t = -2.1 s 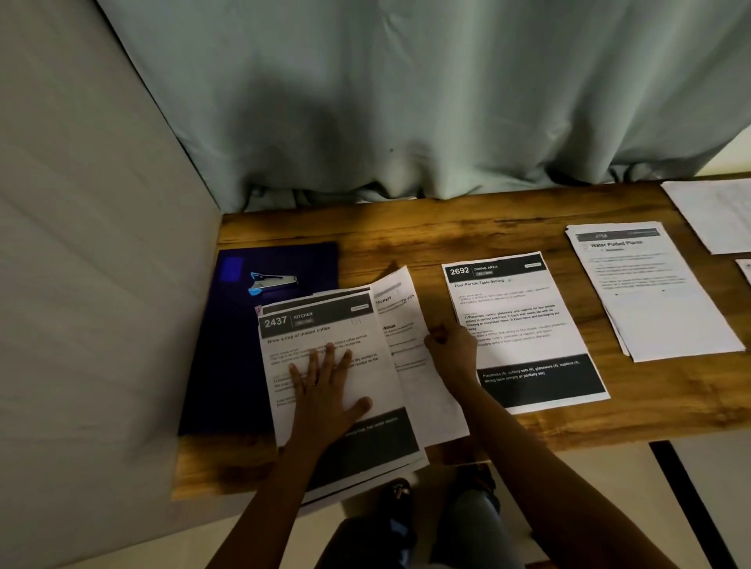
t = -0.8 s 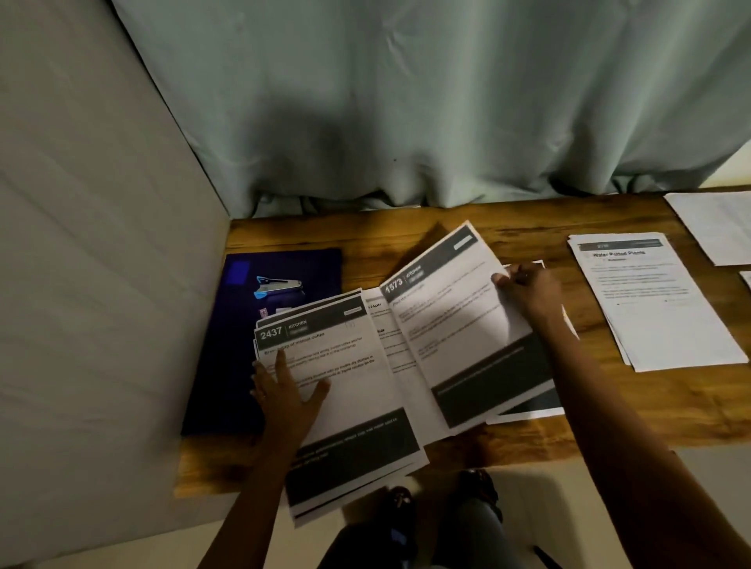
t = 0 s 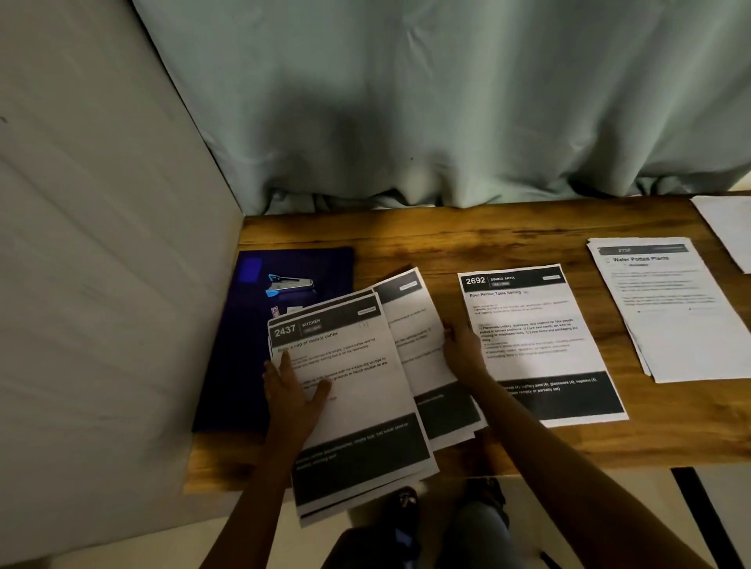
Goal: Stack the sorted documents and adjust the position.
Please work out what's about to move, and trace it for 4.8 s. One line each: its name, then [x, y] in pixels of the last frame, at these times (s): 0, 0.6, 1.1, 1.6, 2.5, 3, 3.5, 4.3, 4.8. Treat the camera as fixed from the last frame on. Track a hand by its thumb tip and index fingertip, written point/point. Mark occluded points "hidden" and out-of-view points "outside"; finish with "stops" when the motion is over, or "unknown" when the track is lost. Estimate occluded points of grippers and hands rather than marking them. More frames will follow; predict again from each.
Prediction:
paper stack headed 2437: [351, 401] [380, 407] [392, 367] [419, 312] [424, 285] [427, 352] [422, 392] [422, 395] [421, 403]
left hand: [328, 380]/[280, 353] [361, 369]/[313, 346] [339, 338]/[326, 318] [369, 260]/[343, 232] [371, 267]/[348, 251] [366, 298]/[359, 292] [369, 355]/[346, 318] [372, 395]/[345, 351] [399, 404]/[377, 376]
right hand: [443, 332]/[442, 335] [409, 360]/[428, 345] [434, 326]/[434, 321] [473, 270]/[489, 249] [477, 274]/[487, 253] [467, 303]/[476, 298] [458, 339]/[461, 323] [419, 414]/[436, 365] [416, 422]/[435, 372]

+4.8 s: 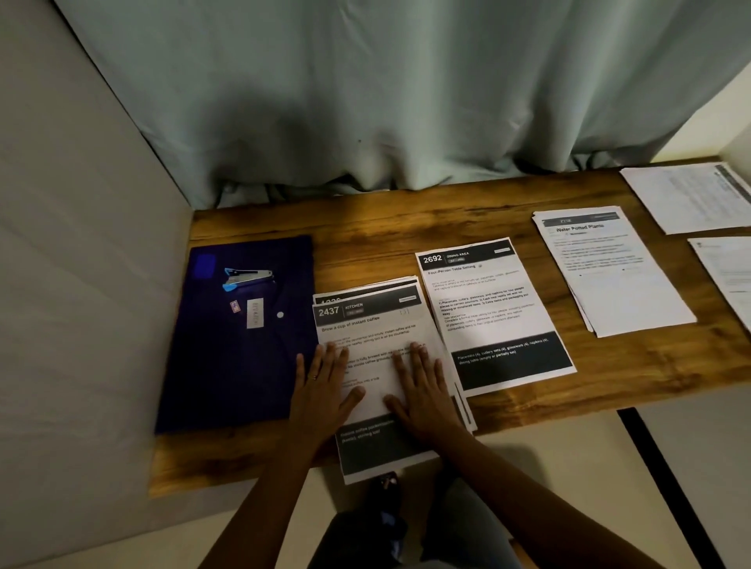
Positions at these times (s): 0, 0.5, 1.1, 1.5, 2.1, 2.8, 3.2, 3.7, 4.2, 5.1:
left hand: [365, 381]/[343, 358] [366, 387]/[340, 371] [370, 395]/[344, 346] [355, 351]/[324, 308] [326, 312]/[321, 308] [389, 328]/[378, 297] [389, 330]/[378, 294] [386, 327]/[369, 287] [384, 330]/[374, 298] [380, 331]/[367, 289]
right hand: [383, 396]/[398, 348] [404, 328]/[414, 290] [386, 307]/[384, 301] [398, 327]/[400, 321] [420, 308]/[424, 296] [422, 302]/[427, 291] [421, 303]/[426, 293] [422, 300]/[421, 298] [420, 313]/[411, 313] [413, 308]/[413, 307]

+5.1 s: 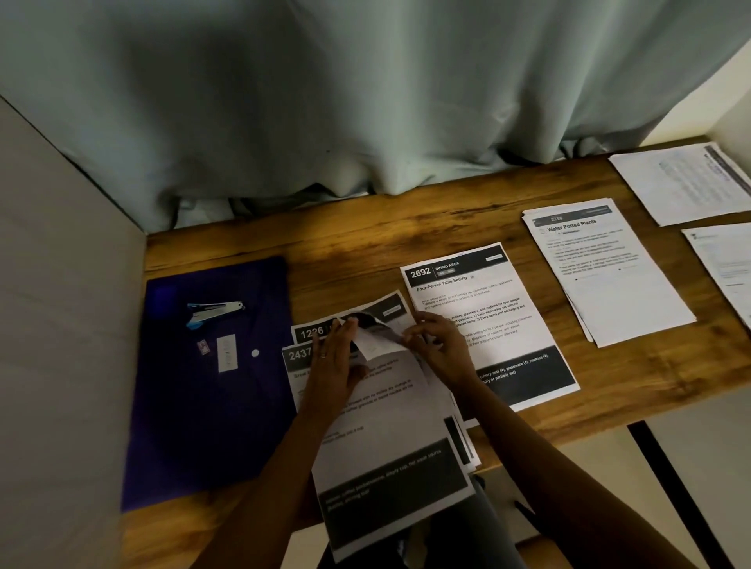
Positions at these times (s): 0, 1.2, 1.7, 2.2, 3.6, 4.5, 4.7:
paper stack headed 2437: [380, 422] [380, 422] [380, 421] [378, 423] [359, 310] [368, 388] [368, 393]
left hand: [369, 362]/[350, 318] [377, 362]/[351, 313] [374, 360]/[358, 326] [352, 347]/[316, 315] [279, 304]/[282, 298] [314, 370]/[290, 349] [314, 370]/[285, 350]
right hand: [403, 338]/[403, 336] [410, 343]/[396, 358] [415, 318]/[412, 321] [406, 351]/[402, 345] [423, 286]/[423, 268] [405, 365]/[413, 331] [408, 363]/[415, 327]

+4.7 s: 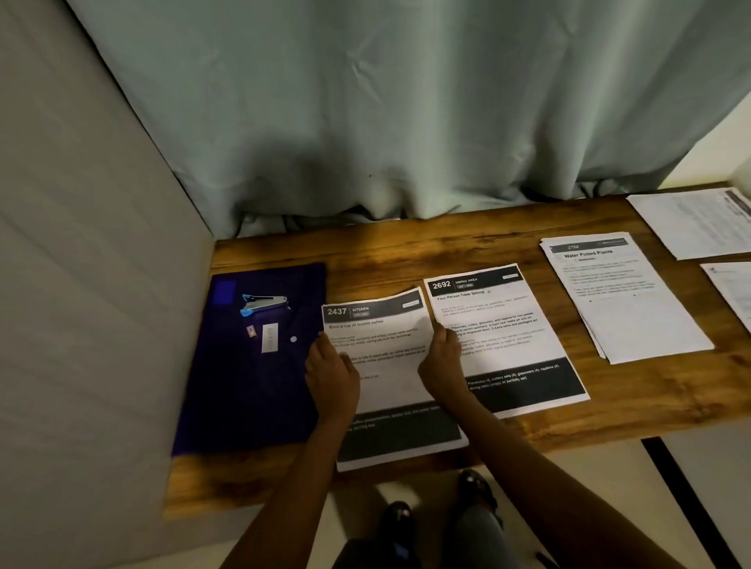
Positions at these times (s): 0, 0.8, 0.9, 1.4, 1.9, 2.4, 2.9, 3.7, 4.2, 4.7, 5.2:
paper stack headed 2437: [387, 378] [401, 367] stops
stack of mixed printed documents: [503, 339] [493, 339] [492, 340] [487, 338] [490, 340] [486, 337] [474, 353] [471, 355] [466, 355] [467, 351] [463, 358]
plain text task sheet: hidden hidden hidden hidden hidden hidden hidden hidden hidden [536, 321] [562, 266]
sheet with photos and QR code: hidden hidden hidden hidden hidden hidden hidden hidden [530, 306] [533, 280] [533, 280]
left hand: [343, 353]/[320, 334] [492, 369]/[466, 336] [499, 370]/[468, 338] [510, 384]/[470, 342] [506, 375]/[468, 342] [485, 322]/[438, 308] [523, 366]/[472, 336] [520, 365]/[473, 336] [513, 363]/[465, 336] [522, 363]/[467, 330] [489, 345]/[464, 326]
right hand: [425, 357]/[434, 325] [538, 350]/[557, 334] [539, 353]/[556, 339] [550, 353]/[553, 342] [548, 365]/[543, 349] [558, 345]/[555, 330] [544, 353]/[544, 333] [547, 338]/[548, 330] [543, 337]/[541, 333] [555, 316]/[555, 318] [627, 262]/[625, 260]

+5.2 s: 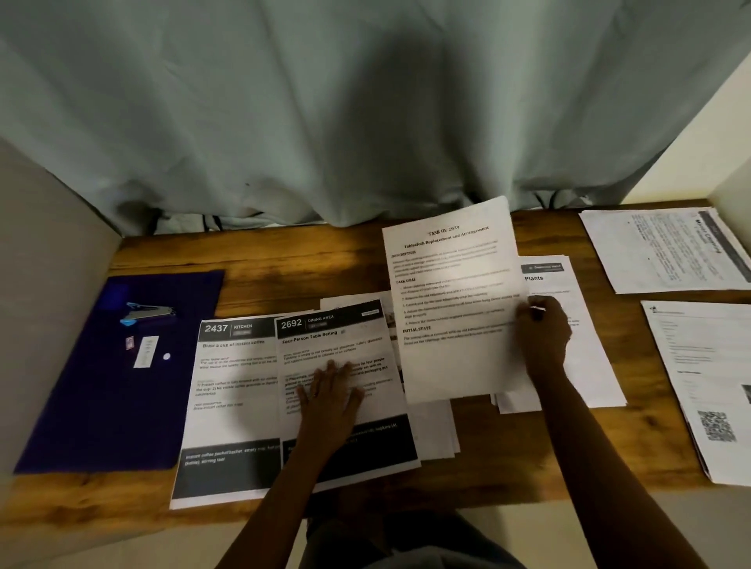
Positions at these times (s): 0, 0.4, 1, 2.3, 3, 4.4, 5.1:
stack of mixed printed documents: [347, 389] [356, 399] [351, 389] [352, 391] [353, 389] [319, 395] [310, 389]
plain text task sheet: [458, 300] [362, 369] [347, 387] hidden hidden hidden hidden
sheet with photos and QR code: [434, 428] [434, 428] [414, 361] [349, 388] [350, 386] [302, 392] [306, 382]
question sheet with handwritten notes: hidden hidden hidden [412, 326] [419, 354] [445, 335] [395, 355]
left hand: [359, 385]/[345, 358] [308, 363]/[289, 350] [340, 409]/[299, 371] [309, 385]/[278, 375] [332, 413]/[284, 377] [238, 406]/[233, 401] [246, 408]/[246, 395]
right hand: [524, 304]/[526, 299] [422, 365]/[421, 354] [431, 366]/[440, 361] [401, 367]/[398, 357] [434, 359]/[439, 361] [507, 317]/[508, 314] [421, 347]/[422, 345]

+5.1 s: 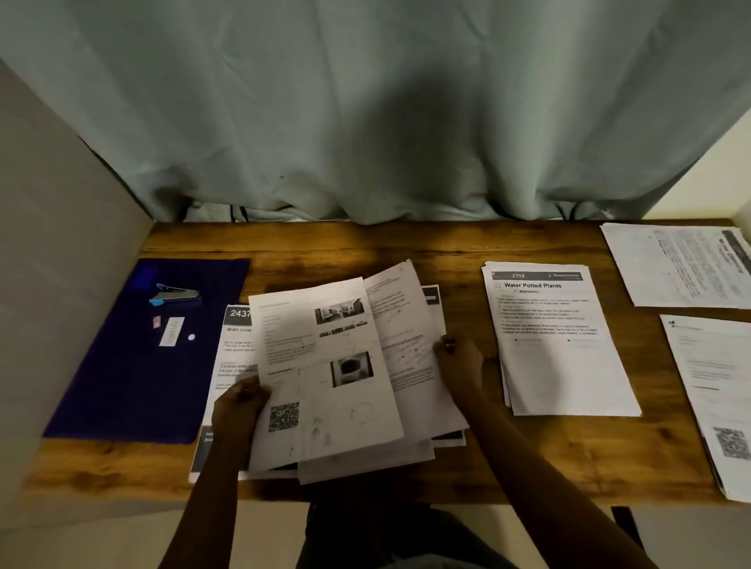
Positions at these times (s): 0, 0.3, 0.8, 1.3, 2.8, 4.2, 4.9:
stack of mixed printed documents: [329, 378] [343, 388] [355, 388] [364, 384] [368, 384] [409, 302] [412, 373]
sheet with photos and QR code: [325, 371] [334, 388] [352, 388] [363, 384] hidden hidden hidden
question sheet with handwritten notes: [413, 350] [402, 361] hidden hidden hidden hidden hidden
printed sheet headed 3638: [435, 311] [435, 311] [425, 343] [427, 340] [366, 388] [411, 307] [418, 373]
left hand: [267, 390]/[267, 379] [274, 394]/[268, 381] [310, 403]/[287, 382] [325, 410]/[297, 376] [331, 369]/[307, 370] [367, 292]/[362, 282] [385, 356]/[350, 333]
right hand: [439, 344]/[440, 342] [407, 358]/[409, 350] [430, 366]/[458, 351] [442, 354]/[449, 350] [406, 367]/[421, 352] [462, 310]/[460, 305] [452, 371]/[469, 352]

